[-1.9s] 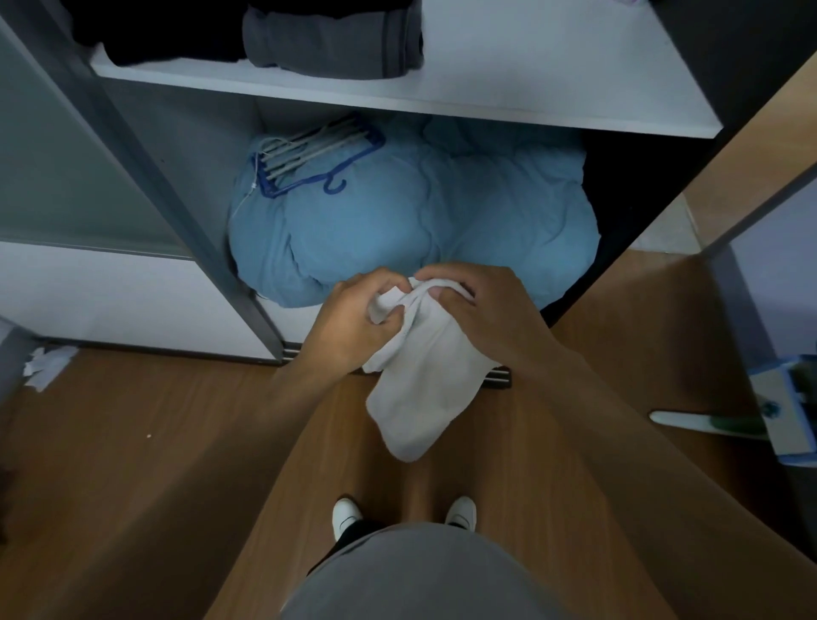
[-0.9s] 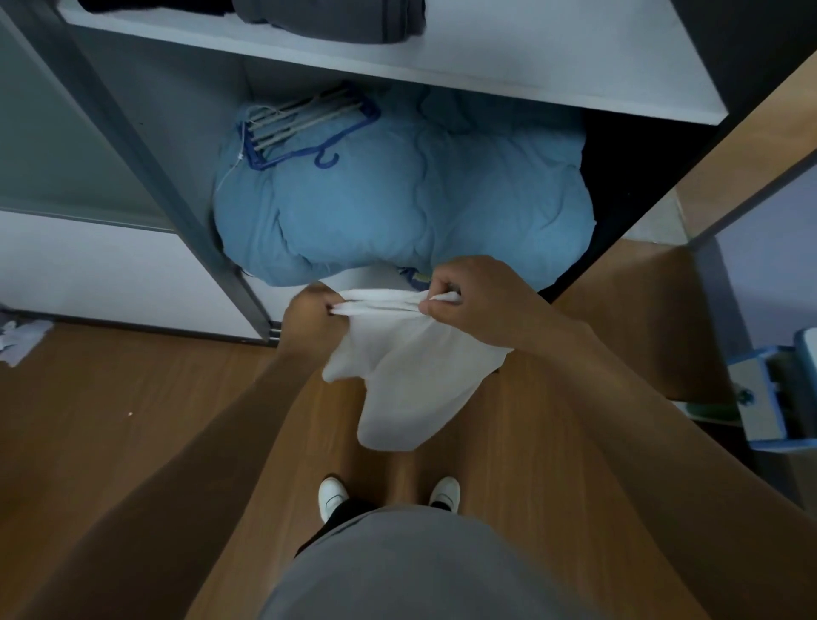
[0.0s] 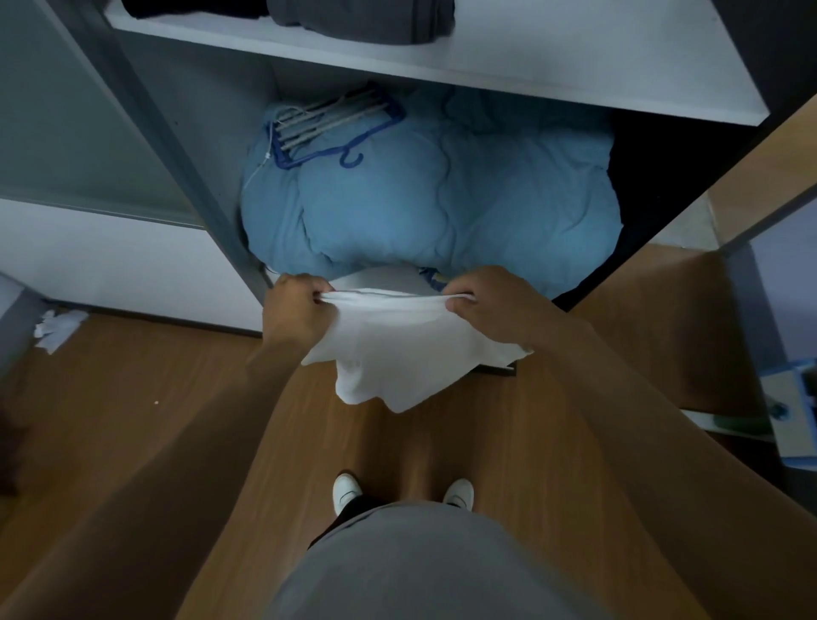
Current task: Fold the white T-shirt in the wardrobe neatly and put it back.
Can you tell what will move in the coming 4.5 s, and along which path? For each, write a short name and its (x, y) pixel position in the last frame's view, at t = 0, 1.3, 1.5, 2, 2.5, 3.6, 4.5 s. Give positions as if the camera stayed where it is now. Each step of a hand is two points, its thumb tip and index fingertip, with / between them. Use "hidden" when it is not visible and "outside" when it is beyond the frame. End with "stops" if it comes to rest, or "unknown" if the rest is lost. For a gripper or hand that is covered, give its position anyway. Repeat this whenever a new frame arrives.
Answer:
white T-shirt: (402, 343) (432, 364) (443, 358) (424, 357) (414, 346) (435, 338) (435, 365)
left hand: (315, 307)/(335, 295) (403, 282)/(428, 294) (438, 335)/(441, 329) (399, 297)/(399, 305) (405, 286)/(413, 295) (406, 283)/(409, 283) (398, 347)/(420, 305)
right hand: (452, 299)/(458, 305) (429, 299)/(423, 306) (434, 287)/(427, 288) (450, 314)/(457, 308) (441, 324)/(440, 310) (477, 288)/(482, 296) (454, 325)/(467, 335)

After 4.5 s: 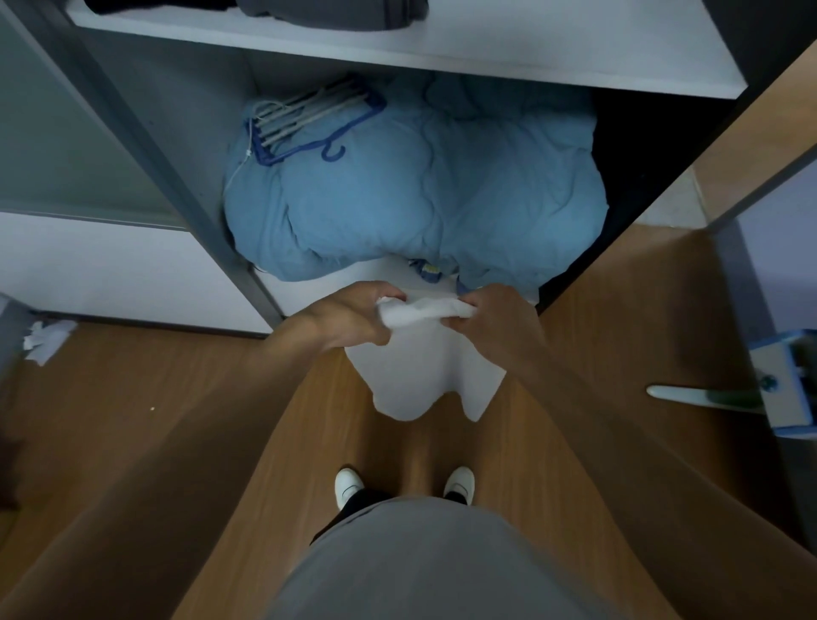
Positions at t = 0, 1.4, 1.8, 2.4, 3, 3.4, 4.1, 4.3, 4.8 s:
white T-shirt: (424, 354) (410, 327) (439, 330) (419, 317) (377, 322) (324, 291) (275, 222) (262, 202) outside
left hand: (386, 338)/(406, 296) (356, 241)/(360, 258) (387, 290)/(385, 283) (363, 280)/(381, 286) (336, 248)/(341, 265) (297, 236)/(251, 211) (212, 201)/(227, 193) (195, 176)/(209, 160) outside
right hand: (440, 314)/(454, 323) (453, 296)/(464, 280) (473, 258)/(474, 258) (467, 264)/(461, 263) (444, 270)/(459, 224) (383, 275)/(386, 233) (380, 202)/(366, 209) (373, 181)/(361, 187) outside

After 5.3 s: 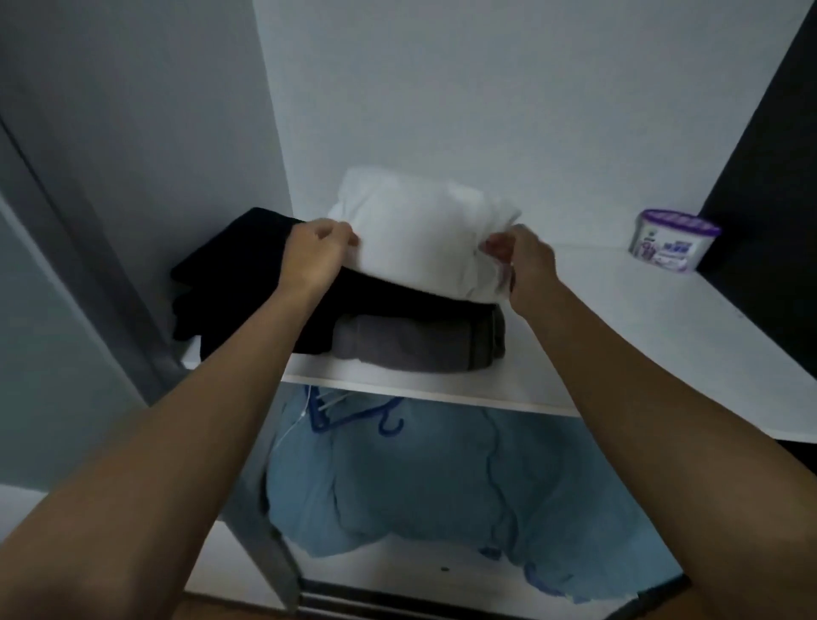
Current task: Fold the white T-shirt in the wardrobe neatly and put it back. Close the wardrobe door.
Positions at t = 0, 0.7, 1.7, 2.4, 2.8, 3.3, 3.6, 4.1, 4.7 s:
white T-shirt: (421, 234) (410, 274) (445, 239) (443, 218) (451, 214) (451, 214) (451, 214) (451, 214) hidden
stack of folded black clothes: (236, 279) (236, 279) (295, 249) (307, 233) (305, 239) (305, 239) (305, 239) hidden hidden
stack of folded gray and black clothes: (419, 327) (419, 327) (428, 295) (439, 268) (457, 261) (457, 261) (457, 261) (457, 261) hidden
sliding wardrobe door with frosted glass: hidden hidden hidden hidden hidden (137, 330) (149, 321) (222, 335) (424, 380)
left hand: (349, 234)/(357, 250) (355, 254)/(340, 252) (340, 279)/(312, 230) (324, 271)/(314, 232) (164, 334)/(178, 325) (108, 349)/(125, 335) (177, 327)/(161, 343) (353, 340)/(349, 346) (517, 342)/(567, 278)
right hand: (503, 236)/(488, 244) (465, 264)/(473, 259) (390, 303)/(408, 238) (405, 252)/(410, 229) (188, 233)/(172, 242) (99, 230)/(126, 257) (166, 239)/(152, 269) (349, 281)/(349, 288) (700, 327)/(711, 329)

